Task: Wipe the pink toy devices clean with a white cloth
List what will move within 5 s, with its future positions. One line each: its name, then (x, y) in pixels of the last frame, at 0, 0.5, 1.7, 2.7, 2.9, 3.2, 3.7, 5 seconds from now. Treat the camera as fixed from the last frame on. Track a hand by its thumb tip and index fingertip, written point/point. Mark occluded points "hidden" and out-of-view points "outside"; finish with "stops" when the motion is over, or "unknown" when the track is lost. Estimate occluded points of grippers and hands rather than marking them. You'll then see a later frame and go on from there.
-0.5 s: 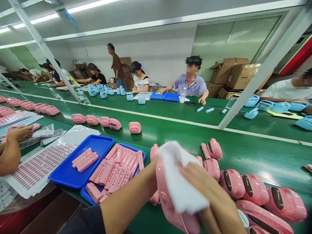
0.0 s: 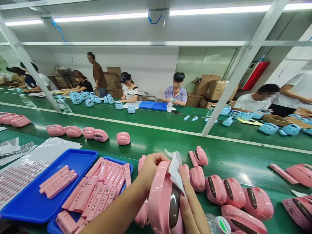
white cloth: (176, 170) (196, 174) (188, 183) (218, 175) (217, 167) (216, 204) (206, 186) hidden
pink toy speaker: (166, 198) (176, 195) (174, 207) (188, 186) (188, 187) (180, 190) (175, 179) (159, 141)
left hand: (178, 158)/(175, 161) (179, 176)/(183, 158) (177, 177)/(183, 169) (165, 158)/(189, 164) (164, 160)/(186, 167) (176, 162)/(195, 170) (167, 159)/(176, 155) (163, 138)/(161, 136)
right hand: (182, 194)/(180, 170) (200, 198)/(185, 182) (196, 203)/(191, 180) (212, 201)/(220, 178) (215, 192)/(208, 170) (202, 218)/(199, 196) (211, 203)/(209, 185) unknown

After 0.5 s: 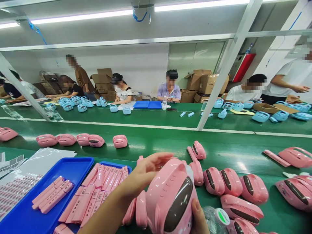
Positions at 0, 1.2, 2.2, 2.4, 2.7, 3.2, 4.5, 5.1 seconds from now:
white cloth: (189, 172) (181, 184) (209, 172) (208, 163) (210, 201) (201, 183) hidden hidden
pink toy speaker: (172, 197) (169, 211) (182, 186) (184, 186) (175, 192) (170, 180) (155, 142) (157, 143)
left hand: (171, 179)/(174, 158) (168, 180)/(175, 170) (158, 160)/(182, 164) (157, 162)/(179, 167) (168, 163)/(188, 169) (159, 161)/(169, 156) (158, 139)/(156, 137) (130, 172)/(127, 171)
right hand: (194, 198)/(179, 182) (190, 203)/(183, 181) (205, 199)/(211, 174) (208, 189)/(201, 167) (197, 218)/(193, 196) (206, 200)/(203, 181) unknown

